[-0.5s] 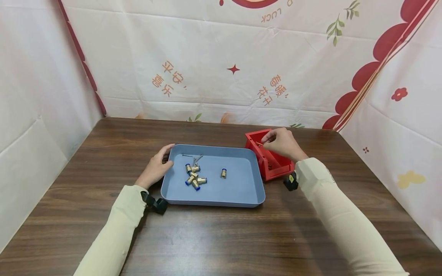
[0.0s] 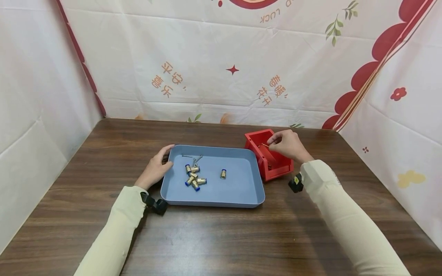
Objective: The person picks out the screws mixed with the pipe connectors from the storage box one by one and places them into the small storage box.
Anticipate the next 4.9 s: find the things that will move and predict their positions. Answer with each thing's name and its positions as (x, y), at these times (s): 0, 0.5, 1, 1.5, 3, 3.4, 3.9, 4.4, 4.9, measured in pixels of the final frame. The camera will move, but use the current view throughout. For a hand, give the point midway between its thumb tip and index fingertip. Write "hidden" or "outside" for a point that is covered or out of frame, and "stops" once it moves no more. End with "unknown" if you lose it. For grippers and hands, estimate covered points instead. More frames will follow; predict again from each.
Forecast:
right hand: (276, 146) (278, 146) (276, 146) (268, 143) (232, 150) (220, 157) (212, 162) (206, 165) (203, 168)

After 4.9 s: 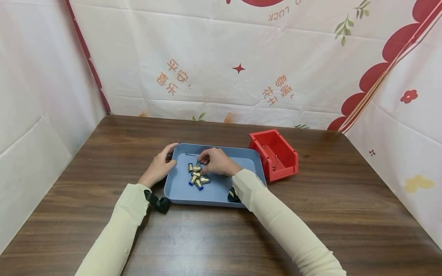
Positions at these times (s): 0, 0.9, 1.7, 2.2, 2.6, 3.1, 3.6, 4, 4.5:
thin silver screw: (201, 163) (202, 165) (207, 164) (213, 159) (228, 152) (246, 144) (262, 143) (270, 145) hidden
right hand: (206, 168) (210, 167) (215, 163) (224, 159) (238, 152) (258, 144) (274, 144) (282, 145) (282, 148)

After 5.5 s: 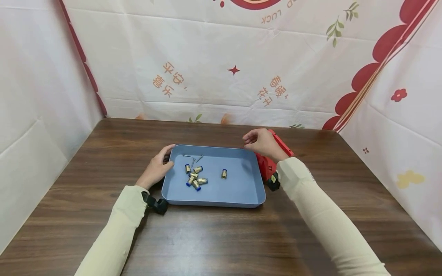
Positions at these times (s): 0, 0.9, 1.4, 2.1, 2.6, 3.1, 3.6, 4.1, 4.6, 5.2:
thin silver screw: (200, 159) (200, 159) (200, 159) (203, 161) (203, 164) (204, 164) (207, 162) (217, 158) (225, 154) (242, 146)
right hand: (251, 144) (220, 155) (209, 159) (211, 161) (212, 163) (213, 163) (217, 160) (224, 157) (235, 154) (253, 146)

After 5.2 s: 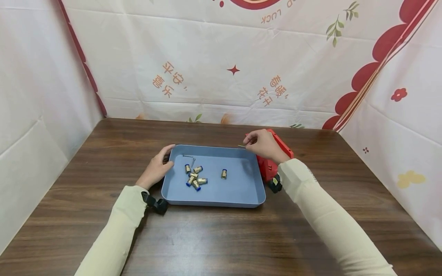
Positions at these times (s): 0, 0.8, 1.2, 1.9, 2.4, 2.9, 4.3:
thin silver screw: (242, 146) (266, 145) (269, 147) (270, 149) hidden hidden hidden
right hand: (253, 146) (278, 145) (280, 147) (280, 148) (278, 148) (265, 143) (224, 149)

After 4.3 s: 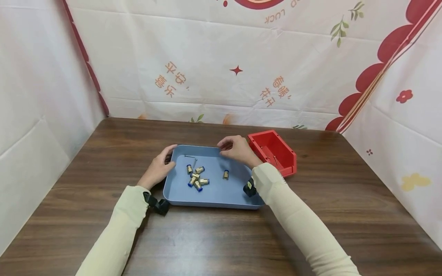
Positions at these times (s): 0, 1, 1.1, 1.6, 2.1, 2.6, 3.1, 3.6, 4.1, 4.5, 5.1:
thin silver screw: (195, 163) (195, 163) (195, 163) (196, 165) (198, 165) (201, 163) (212, 160) (225, 152) (243, 148) (255, 145) (266, 147)
right hand: (226, 150) (206, 160) (205, 161) (203, 164) (205, 167) (208, 164) (220, 158) (236, 153) (254, 149) (267, 146) (278, 148)

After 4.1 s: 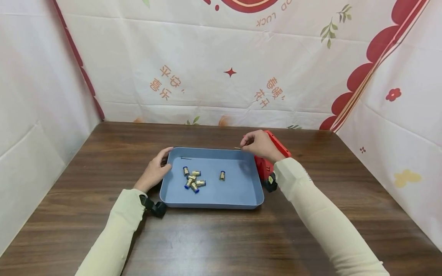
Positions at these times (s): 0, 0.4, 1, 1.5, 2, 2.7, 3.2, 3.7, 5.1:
thin silver screw: (238, 148) (250, 145) (261, 147) (263, 147) hidden hidden hidden hidden hidden
right hand: (249, 149) (262, 146) (273, 147) (274, 148) (273, 148) (263, 143) (248, 142) (234, 146) (204, 160)

